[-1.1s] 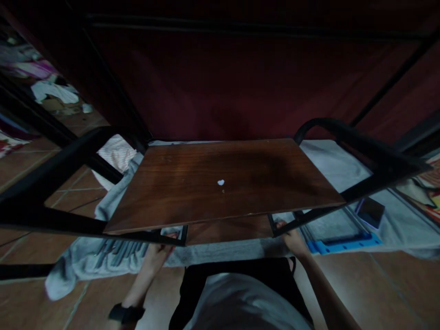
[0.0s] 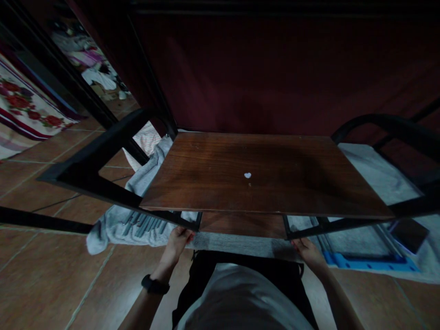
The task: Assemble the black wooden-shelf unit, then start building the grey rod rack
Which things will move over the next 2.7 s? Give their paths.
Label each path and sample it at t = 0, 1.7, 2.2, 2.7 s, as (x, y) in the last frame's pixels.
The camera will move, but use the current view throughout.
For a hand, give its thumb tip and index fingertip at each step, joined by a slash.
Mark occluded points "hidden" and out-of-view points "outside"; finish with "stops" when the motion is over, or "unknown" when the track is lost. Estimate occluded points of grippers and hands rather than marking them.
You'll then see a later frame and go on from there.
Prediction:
black-framed wooden shelf unit: (253, 179) (264, 174) (266, 173) (263, 176)
left hand: (193, 229)/(192, 233) (187, 235)/(191, 238) (187, 235)/(191, 239) (192, 232)/(193, 238)

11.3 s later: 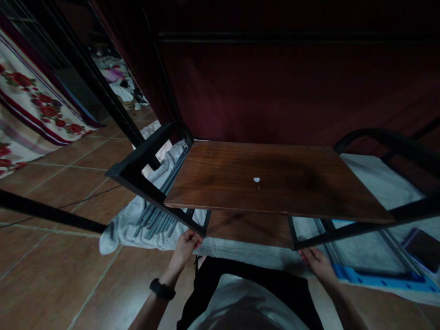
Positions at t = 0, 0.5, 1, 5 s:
black-framed wooden shelf unit: (263, 183) (252, 187) (248, 190) (265, 186)

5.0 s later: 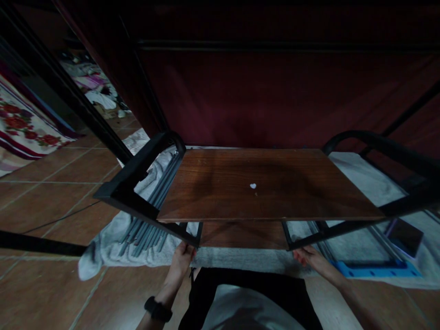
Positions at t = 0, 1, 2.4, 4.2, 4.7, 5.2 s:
black-framed wooden shelf unit: (256, 189) (256, 190) (242, 189) (260, 190) (259, 190) (251, 189)
left hand: (194, 245)/(192, 251) (190, 245)/(192, 252) (172, 168)/(169, 164) (184, 153)/(179, 150) (183, 153)/(179, 152) (188, 152)/(181, 151)
right hand: (291, 245)/(296, 257) (294, 246)/(294, 258) (338, 182)/(334, 190) (332, 151)/(334, 161) (333, 151)/(334, 159) (333, 147)/(335, 159)

